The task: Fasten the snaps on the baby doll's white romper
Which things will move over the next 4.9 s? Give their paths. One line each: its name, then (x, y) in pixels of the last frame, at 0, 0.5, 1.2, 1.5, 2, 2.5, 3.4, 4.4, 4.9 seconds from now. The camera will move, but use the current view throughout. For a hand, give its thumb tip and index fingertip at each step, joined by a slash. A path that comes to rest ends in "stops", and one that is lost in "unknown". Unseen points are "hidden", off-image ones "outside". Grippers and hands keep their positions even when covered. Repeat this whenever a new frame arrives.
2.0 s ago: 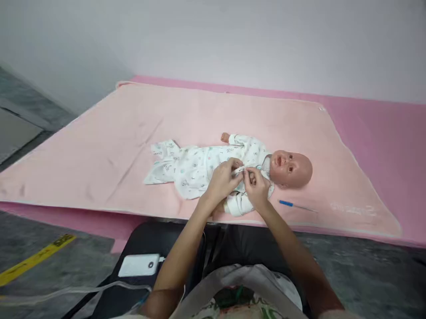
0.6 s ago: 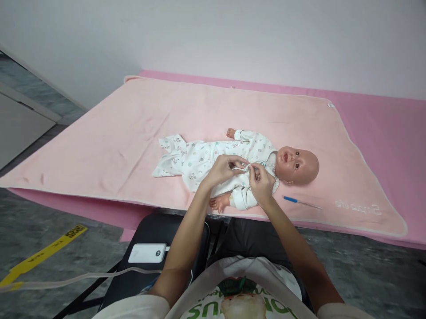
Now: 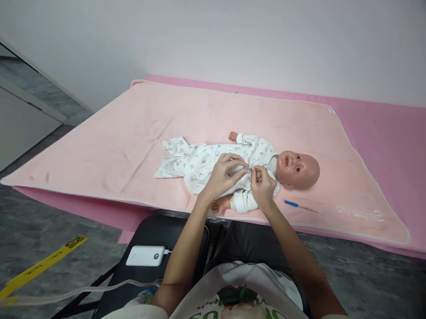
left hand: (248, 170)/(250, 167) (239, 175)/(242, 170) (249, 173)/(249, 168) (248, 174)/(251, 165) (255, 178)/(251, 176) (254, 173)/(250, 171) (231, 180)/(231, 172) (236, 175)/(235, 174) (238, 174)/(233, 172)
right hand: (254, 170)/(253, 171) (255, 169)/(253, 169) (255, 170)/(253, 170) (256, 170)/(253, 169) (258, 168)/(258, 168) (258, 166)/(260, 164) (233, 174)/(230, 174) (235, 172)/(233, 176) (239, 168)/(235, 170)

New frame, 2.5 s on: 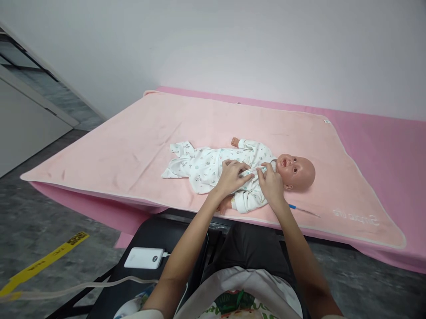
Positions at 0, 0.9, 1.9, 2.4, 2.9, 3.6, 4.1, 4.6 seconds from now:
left hand: (254, 174)/(250, 173) (232, 181)/(232, 174) (237, 177)/(236, 176) (239, 175)/(235, 174) (235, 177)/(232, 165) (235, 179)/(235, 164) (237, 181)/(236, 170) (223, 166)/(219, 160)
right hand: (258, 169)/(260, 167) (234, 175)/(231, 175) (236, 174)/(234, 177) (240, 170)/(236, 172) (238, 173)/(235, 175) (238, 174)/(237, 176) (238, 174)/(236, 175) (242, 171)/(239, 172)

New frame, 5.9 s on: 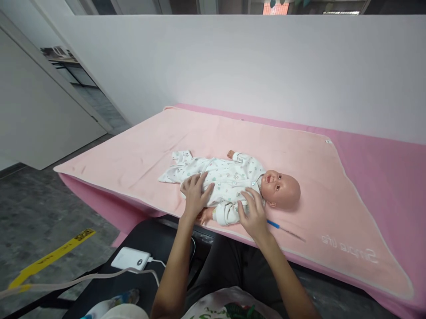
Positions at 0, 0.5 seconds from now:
right hand: (242, 203)/(239, 193) (294, 235)/(291, 231)

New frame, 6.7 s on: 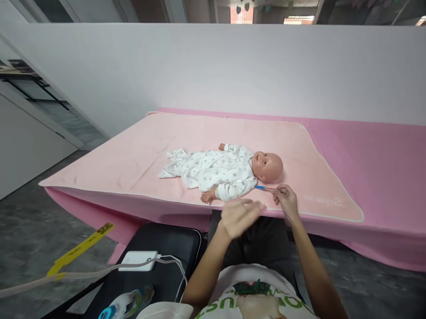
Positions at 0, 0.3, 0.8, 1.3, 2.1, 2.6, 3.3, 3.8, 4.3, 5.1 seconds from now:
left hand: (255, 212)/(256, 207) (245, 165)/(243, 159) (243, 169)/(246, 167) (242, 170)/(246, 169) (226, 169)/(229, 165) (229, 172)/(231, 170) (231, 170)/(232, 170) stops
right hand: (274, 189)/(278, 190) (275, 194)/(276, 194) (277, 192)/(277, 195) (278, 191)/(277, 194) (233, 171)/(229, 164) (235, 172)/(232, 172) stops

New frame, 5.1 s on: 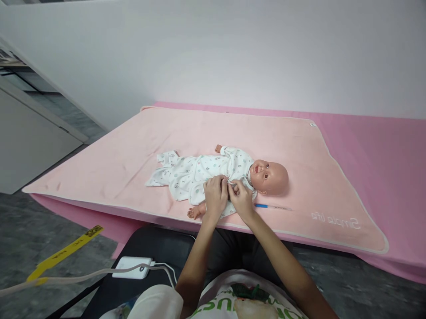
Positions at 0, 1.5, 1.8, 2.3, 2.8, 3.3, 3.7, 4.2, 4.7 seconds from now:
left hand: (225, 180)/(228, 181) (221, 181)/(227, 185) (221, 181)/(227, 185) (221, 179)/(226, 186) (217, 178)/(223, 185) (211, 188)/(213, 188) (204, 187)/(204, 187) (213, 189)/(212, 182) (210, 188)/(210, 187)

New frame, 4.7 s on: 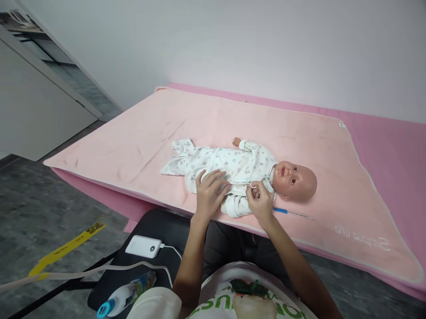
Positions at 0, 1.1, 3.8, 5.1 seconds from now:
baby doll: (258, 175) (258, 175) (252, 175) (250, 177)
left hand: (229, 185)/(229, 184) (230, 182)/(231, 173) (237, 143)/(250, 138) (253, 143)/(248, 147)
right hand: (249, 186)/(250, 189) (250, 187)/(250, 189) (258, 145)/(261, 143) (309, 166)/(296, 166)

